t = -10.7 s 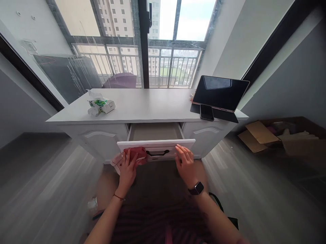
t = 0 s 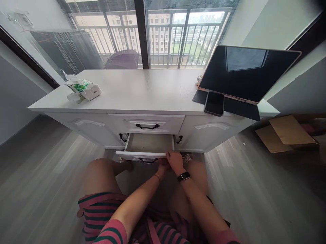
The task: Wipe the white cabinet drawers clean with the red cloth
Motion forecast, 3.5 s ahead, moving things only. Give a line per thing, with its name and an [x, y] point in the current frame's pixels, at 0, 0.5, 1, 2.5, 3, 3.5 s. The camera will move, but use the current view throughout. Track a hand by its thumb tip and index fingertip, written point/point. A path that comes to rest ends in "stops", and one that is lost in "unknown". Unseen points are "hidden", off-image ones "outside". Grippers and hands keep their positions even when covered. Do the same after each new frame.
red cloth with pale pink border: hidden [149, 164] [122, 160] [117, 178] [120, 191] [123, 184]
white drawer with black handle: [147, 158] [147, 158] [146, 160] hidden hidden [145, 139]

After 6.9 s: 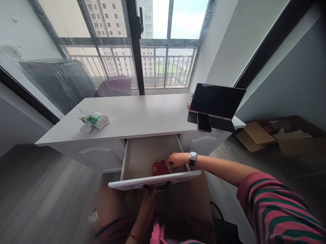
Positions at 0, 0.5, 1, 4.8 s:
red cloth with pale pink border: [161, 168] [158, 150] hidden hidden
white drawer with black handle: [156, 182] [155, 183] [155, 183] [154, 163]
right hand: [172, 169]/[167, 170] [164, 155]/[160, 151] unknown

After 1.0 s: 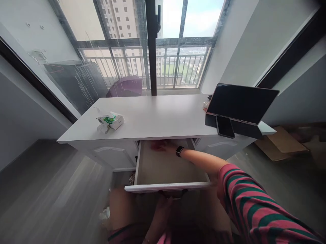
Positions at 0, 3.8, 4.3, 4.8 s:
red cloth with pale pink border: hidden hidden [136, 177] [188, 163]
white drawer with black handle: [171, 190] [170, 168] stops
left hand: [171, 196]/[172, 191] [166, 184]/[163, 179] unknown

